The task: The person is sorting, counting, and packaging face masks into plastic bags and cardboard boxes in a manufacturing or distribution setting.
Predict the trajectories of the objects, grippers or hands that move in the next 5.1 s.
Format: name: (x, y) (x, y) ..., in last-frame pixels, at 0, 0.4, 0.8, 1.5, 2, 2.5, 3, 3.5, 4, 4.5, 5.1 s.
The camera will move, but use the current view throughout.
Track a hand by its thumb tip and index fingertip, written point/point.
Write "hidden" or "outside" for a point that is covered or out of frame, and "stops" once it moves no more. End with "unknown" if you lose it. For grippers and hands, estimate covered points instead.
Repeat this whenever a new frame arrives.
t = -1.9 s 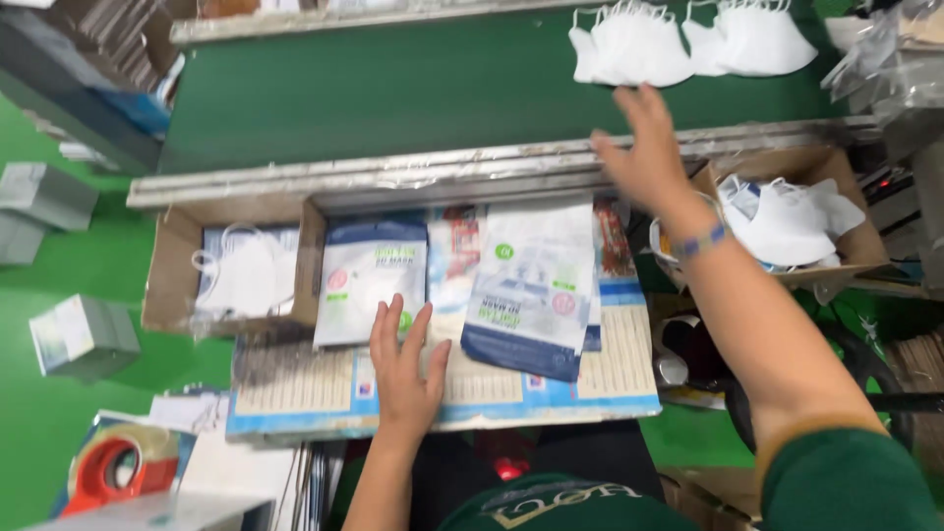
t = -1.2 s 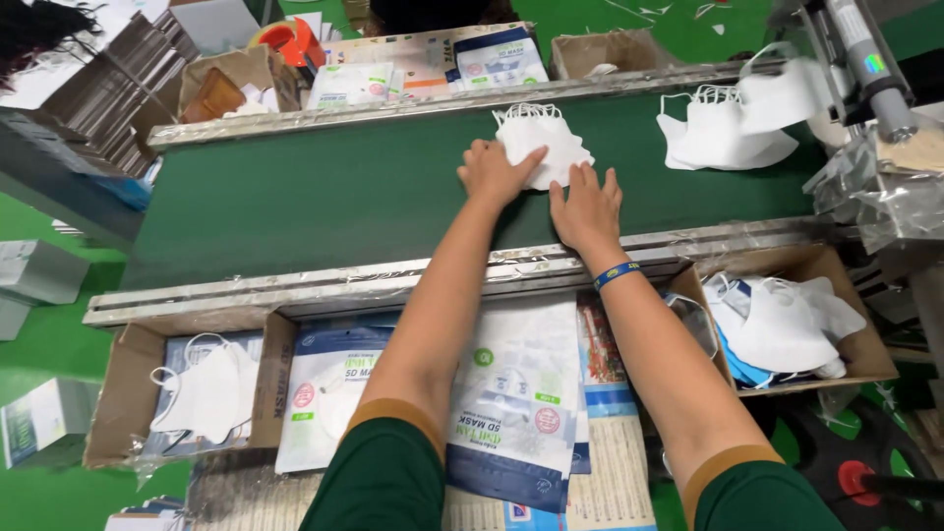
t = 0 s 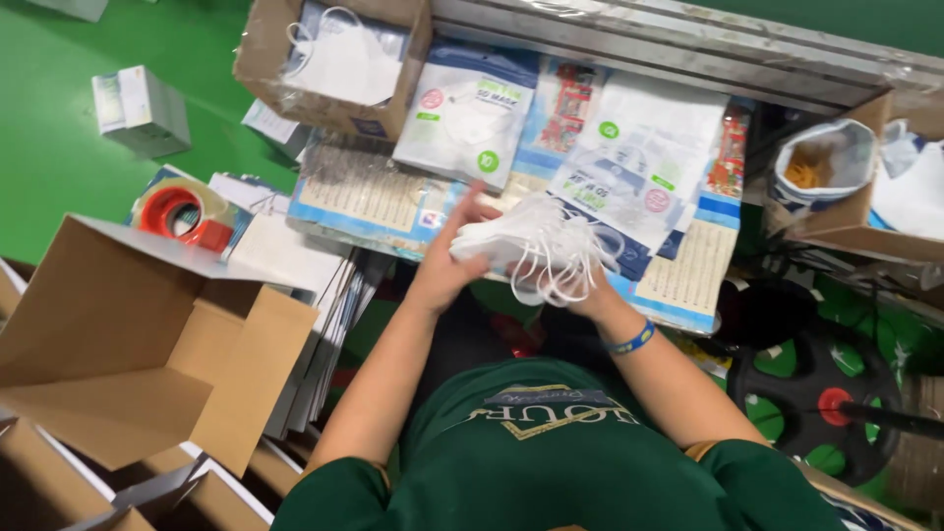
stack of white face masks: (531, 246) (498, 270) (585, 325) (554, 283) (518, 243) hidden hidden hidden hidden hidden hidden
white and blue plastic mask bag: (617, 199) (615, 192) (612, 196) (612, 180) (607, 211) (554, 356) (578, 318) (478, 117) (465, 111) (469, 103) (469, 103)
left hand: (499, 262)/(493, 207) (500, 298)/(501, 284) (574, 324)/(575, 302) (542, 274)/(565, 253) (536, 240)/(541, 231) (566, 366)/(582, 349) (557, 315)/(554, 274) (489, 56)/(496, 53) (493, 119)/(482, 74) (470, 228)/(466, 202) (451, 224)/(466, 210)
right hand: (524, 282)/(521, 259) (608, 252)/(606, 238) (616, 220)/(621, 219) (607, 220)/(587, 207) (543, 255)/(546, 205) (551, 356)/(535, 291) (583, 305)/(580, 298) (613, 237)/(616, 198) (629, 271)/(625, 250) (651, 239)/(650, 219) (578, 249)/(571, 228)

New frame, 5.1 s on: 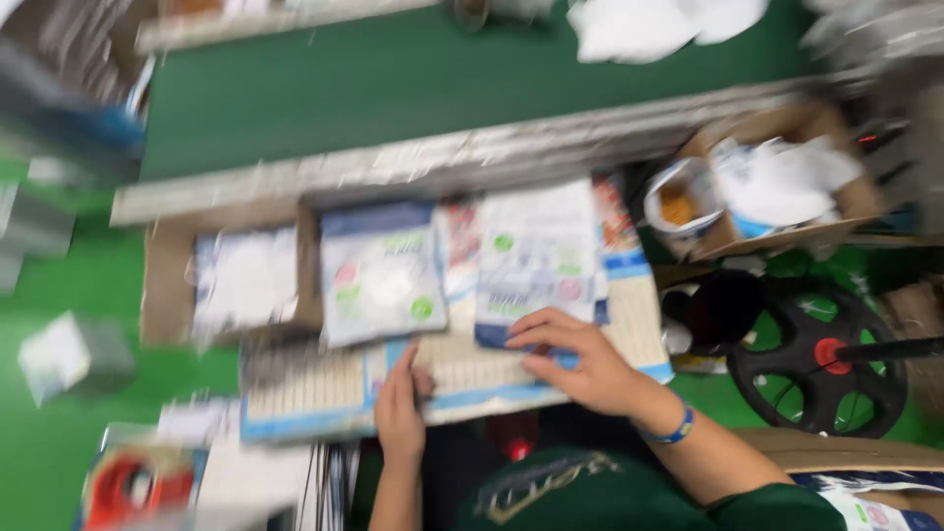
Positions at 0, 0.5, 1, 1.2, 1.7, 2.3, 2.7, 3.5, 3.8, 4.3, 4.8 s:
stack of white face masks: (634, 27) (634, 27) (634, 27) (634, 27) (634, 27) (634, 27) (634, 27) (535, 34) (543, 28) (512, 333) (493, 385)
left hand: (412, 374)/(421, 352) (453, 406)/(534, 389) (436, 397)/(517, 367) (434, 405)/(499, 366) (443, 374)/(451, 350) (438, 376)/(443, 357) (447, 376)/(446, 352) (489, 66)/(460, 67) (533, 58)/(491, 38) (489, 331)/(462, 289) (483, 370)/(461, 334)
right hand: (528, 370)/(513, 353) (535, 399)/(520, 375) (577, 427)/(579, 418) (700, 369)/(699, 383) (816, 343)/(812, 342) (792, 339)/(776, 349) (691, 340)/(695, 256) (532, 87)/(549, 67) (550, 70)/(566, 51) (534, 335)/(506, 308) (493, 379)/(474, 347)

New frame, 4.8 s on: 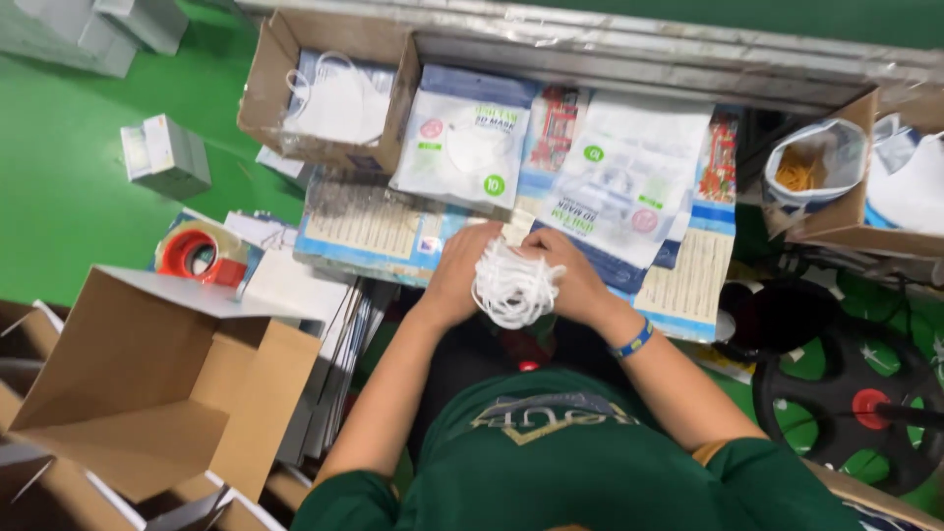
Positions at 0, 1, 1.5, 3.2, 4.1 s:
stack of white face masks: (515, 283) (585, 338) (570, 316) hidden hidden
white and blue plastic mask bag: (612, 211) (613, 202) (611, 217) (584, 364) (599, 356)
left hand: (508, 273)/(500, 232) (568, 331)/(575, 285) (545, 309)/(559, 284) (549, 362)/(559, 344) (549, 339)/(538, 326)
right hand: (514, 286)/(508, 250) (598, 254)/(605, 248) (602, 231)/(585, 216) (589, 388)/(571, 355) (625, 339)/(608, 332)

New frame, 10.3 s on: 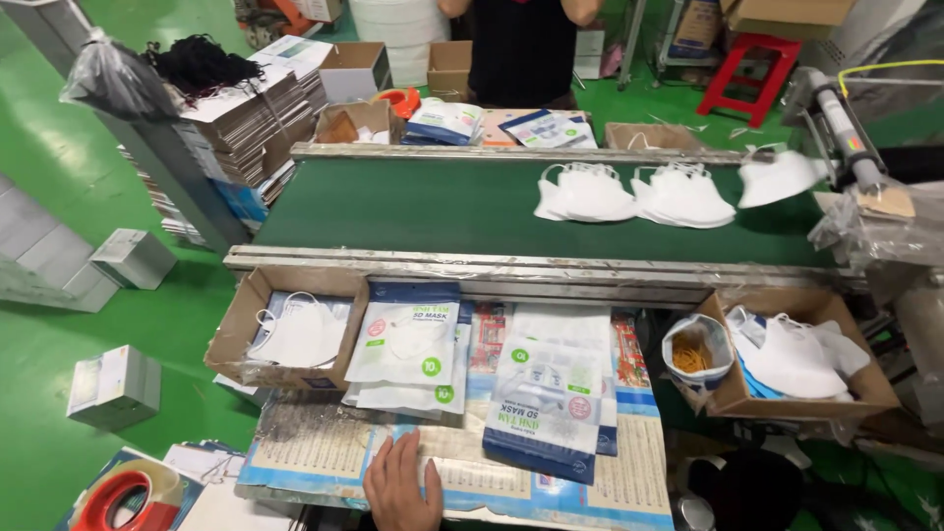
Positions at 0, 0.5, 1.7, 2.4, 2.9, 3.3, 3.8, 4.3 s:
stack of white face masks: (586, 196) (586, 196) (592, 173) outside outside outside outside outside
left hand: (431, 465)/(413, 434) (433, 469)/(416, 439) (551, 210)/(521, 185) (469, 485)/(447, 426) (466, 499)/(454, 453) (480, 525)/(454, 444) (453, 525)/(434, 441) (451, 492)/(444, 444)

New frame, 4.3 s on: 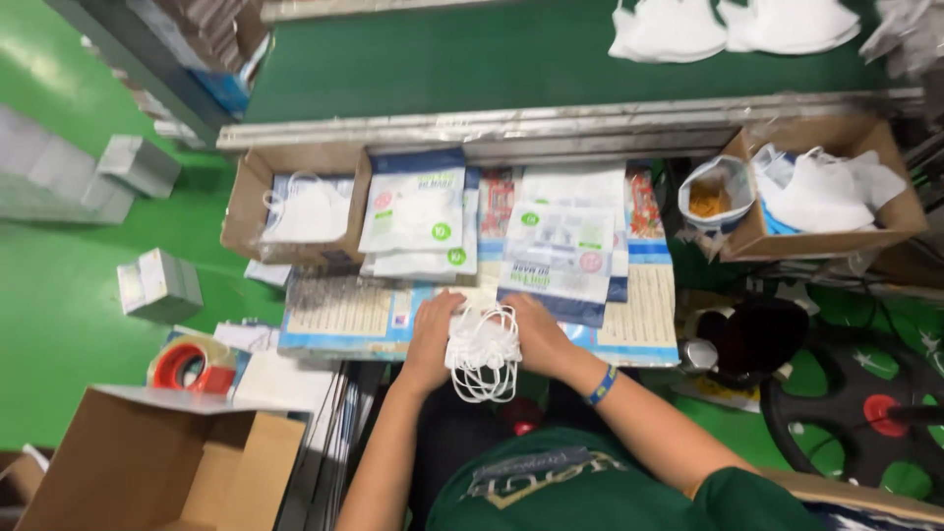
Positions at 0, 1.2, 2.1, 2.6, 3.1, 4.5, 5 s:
stack of white face masks: (482, 345) (505, 368) (509, 332) (508, 341) (485, 350) hidden hidden
white and blue plastic mask bag: (556, 261) (555, 271) (551, 267) (548, 277) (571, 276) (599, 394) (586, 387)
left hand: (472, 337)/(460, 297) (496, 364)/(495, 347) (506, 326)/(514, 302) (513, 319)/(518, 312) (481, 344)/(489, 313) (581, 408)/(589, 397) (558, 369)/(549, 361)
right hand: (491, 347)/(484, 317) (564, 327)/(562, 318) (550, 305)/(534, 290) (523, 335)/(510, 302) (573, 295)/(558, 270) (584, 390)/(577, 375) (590, 358)/(583, 355)

